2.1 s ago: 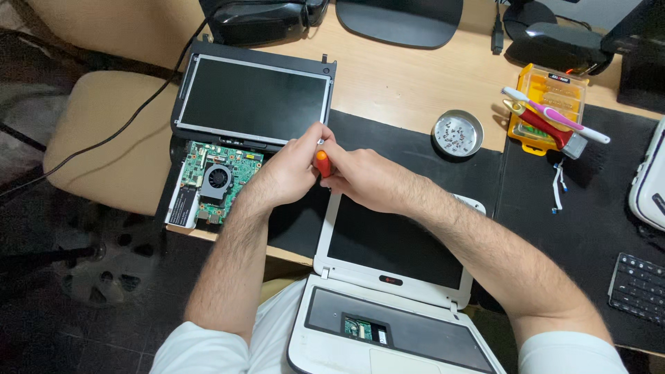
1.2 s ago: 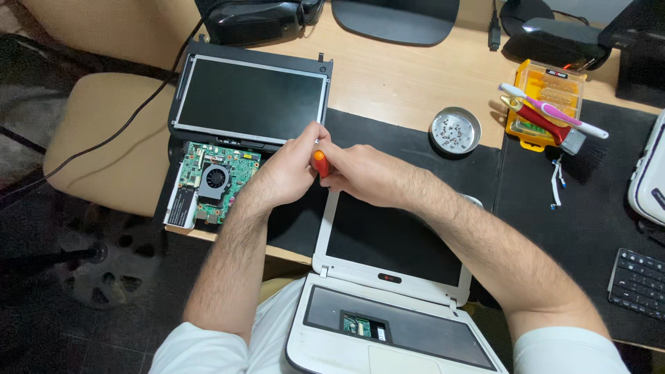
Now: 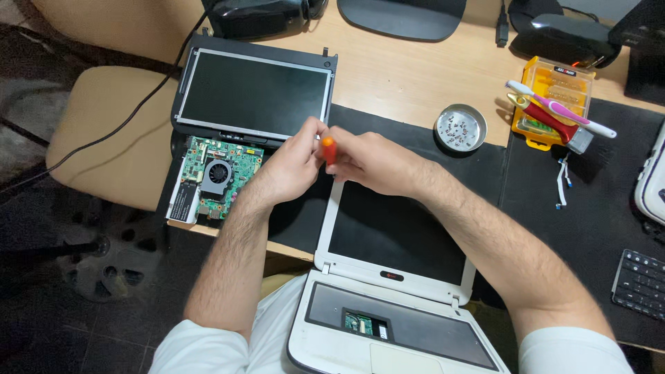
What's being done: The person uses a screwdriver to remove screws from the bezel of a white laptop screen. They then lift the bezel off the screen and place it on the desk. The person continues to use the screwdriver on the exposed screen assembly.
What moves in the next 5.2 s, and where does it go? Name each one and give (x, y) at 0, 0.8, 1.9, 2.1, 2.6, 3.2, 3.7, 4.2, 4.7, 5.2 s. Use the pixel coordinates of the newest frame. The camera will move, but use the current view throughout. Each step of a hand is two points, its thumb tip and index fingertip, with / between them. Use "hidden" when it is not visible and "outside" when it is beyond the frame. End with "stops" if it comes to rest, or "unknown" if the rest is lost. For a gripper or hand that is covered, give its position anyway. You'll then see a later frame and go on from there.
orange-red screwdriver: (328, 151) (332, 173) (327, 178) (320, 187) (313, 203) (310, 207) (314, 209) (362, 190) (528, 248) (519, 264)
left hand: (316, 149)/(328, 141) (318, 170)/(342, 173) (314, 172)/(331, 160) (316, 175)/(331, 161) (317, 169)/(331, 161) (314, 174)/(330, 166) (297, 164)/(331, 166) (322, 181)/(330, 162) (353, 193)/(354, 165) (351, 193)/(345, 161)
right hand: (331, 170)/(330, 159) (332, 190)/(329, 176) (322, 198)/(320, 186) (321, 206)/(322, 197) (317, 218)/(317, 205) (317, 225)/(312, 213) (315, 230)/(310, 218) (351, 213)/(351, 205) (487, 241)/(501, 243) (476, 274)/(505, 272)

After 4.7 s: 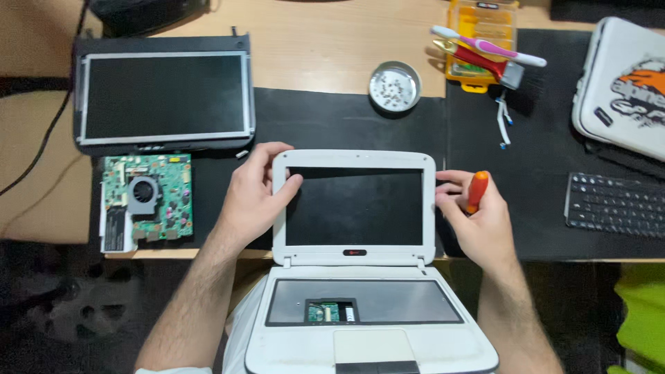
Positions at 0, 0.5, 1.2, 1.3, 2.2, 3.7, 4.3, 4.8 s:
orange-red screwdriver: (476, 192) (472, 209) (469, 230) (476, 227) (327, 219) (469, 253) (480, 261) (473, 246)
white screen bezel: (354, 206) (353, 205) (356, 207) (357, 207) (362, 209) (353, 207) (367, 212) (363, 187)
left hand: (295, 178)/(290, 148) (291, 179)/(277, 147) (290, 234)/(279, 224) (291, 250)/(267, 203) (294, 262)/(294, 254) (283, 252)/(281, 217) (285, 267)/(278, 216) (283, 253)/(273, 198)
right hand: (438, 194)/(451, 194) (436, 228)/(461, 220) (437, 244)/(460, 245) (442, 234)/(459, 235) (322, 239)/(316, 206) (439, 248)/(459, 245) (439, 265)/(472, 259) (437, 245)/(464, 241)

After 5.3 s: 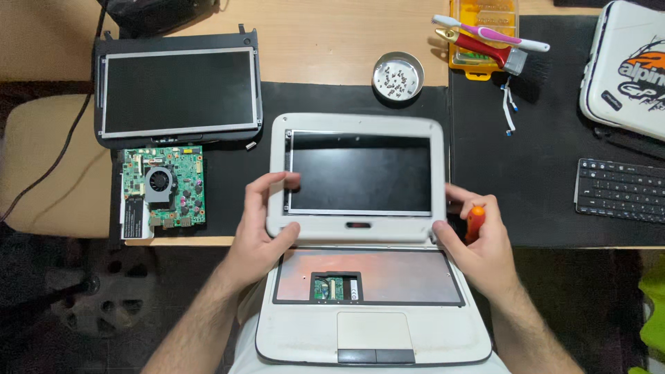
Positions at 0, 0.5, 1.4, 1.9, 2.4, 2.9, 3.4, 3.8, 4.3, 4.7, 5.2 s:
orange-red screwdriver: (474, 223) (502, 204) (465, 154) (413, 102) (500, 151) (497, 168) (399, 143) (397, 149) (404, 150) (408, 147) (417, 131)
white screen bezel: (357, 177) (370, 175) (345, 112) (303, 80) (337, 79) (351, 74) (351, 74) (352, 67) (356, 66) (359, 68) (355, 53)
round metal dish of screws: (398, 77) (398, 77) (398, 77) (399, 78) (468, 116) (483, 132) stops
left hand: (295, 228)/(283, 175) (282, 204)/(271, 165) (285, 171)/(290, 150) (251, 125)/(253, 112) (292, 127)/(263, 96) (320, 157)/(306, 135) (330, 160)/(312, 129) (335, 163)/(314, 126) (342, 165)/(318, 123) (339, 161)/(319, 122) (338, 160)/(318, 118)
right hand: (438, 223)/(465, 220) (463, 197)/(494, 200) (422, 163)/(452, 151) (408, 101)/(414, 98) (474, 144)/(477, 138) (476, 155)/(492, 162) (391, 155)/(401, 136) (380, 161)/(400, 144) (386, 160)/(407, 143) (384, 163)/(414, 142) (386, 154)/(411, 134)

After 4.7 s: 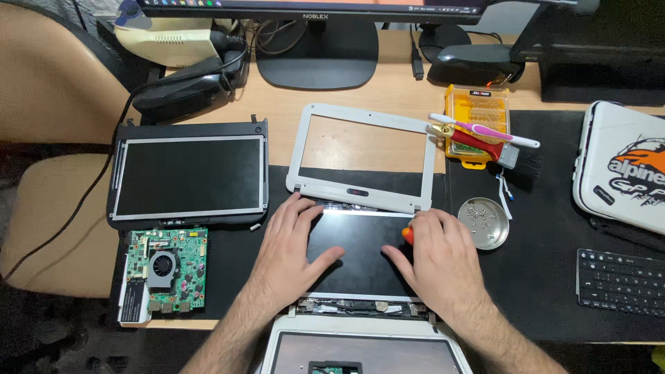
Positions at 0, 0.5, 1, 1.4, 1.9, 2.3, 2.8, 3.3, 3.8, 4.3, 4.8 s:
orange-red screwdriver: (408, 235) (416, 222) (401, 218) (470, 266) (461, 290) (461, 316) (459, 310) (450, 307) (449, 273) (297, 214) (301, 216)
white screen bezel: (362, 158) (358, 145) (358, 137) stops
white laptop: (361, 315) (361, 315) (361, 315) (361, 315) (360, 319) (357, 343) stops
left hand: (341, 249)/(322, 209) (340, 248)/(321, 205) (344, 243)/(318, 194) (305, 274)/(289, 234) (290, 310)/(279, 262) (273, 332)/(285, 294) (231, 339)/(265, 313) (228, 372)/(272, 303) (289, 285)/(289, 259) (287, 267)/(290, 257) (286, 266)/(292, 254)
right hand: (385, 249)/(414, 230) (386, 242)/(411, 224) (374, 237)/(396, 207) (443, 274)/(466, 270) (429, 296)/(446, 278) (426, 324)/(447, 307) (425, 318)/(446, 293) (424, 315)/(443, 292) (436, 280)/(435, 272) (284, 223)/(287, 216) (291, 225)/(295, 217)

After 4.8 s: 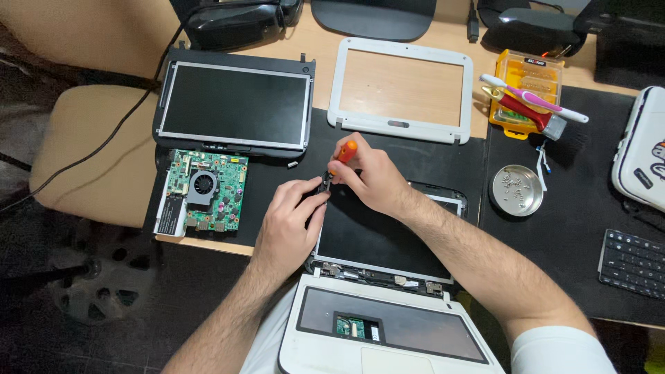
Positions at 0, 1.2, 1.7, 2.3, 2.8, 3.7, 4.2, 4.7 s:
orange-red screwdriver: (343, 157) (328, 166) (335, 167) (333, 161) (336, 162) (348, 154) (349, 152) (552, 190)
left hand: (322, 203)/(329, 194) (331, 201)/(324, 199) stops
right hand: (332, 164)/(337, 158) (326, 171)/(327, 140) (325, 168)/(328, 157) (341, 147)/(324, 142) (334, 152)/(329, 150) (349, 143)/(340, 148) (336, 158)/(338, 147) (513, 189)/(523, 184)

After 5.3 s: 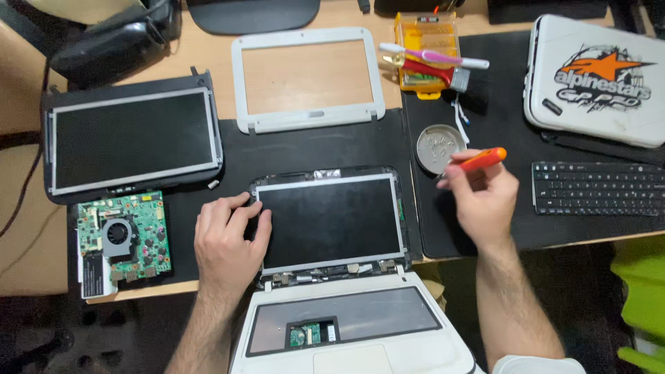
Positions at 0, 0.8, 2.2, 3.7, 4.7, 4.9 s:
orange-red screwdriver: (478, 162) (439, 240) (436, 248) (433, 248) (433, 242) (442, 233)
right hand: (450, 167)/(456, 158) (415, 244)/(426, 225) (454, 250)/(437, 242) (455, 241)/(431, 241) (429, 248)/(419, 233) (452, 233)/(431, 212)

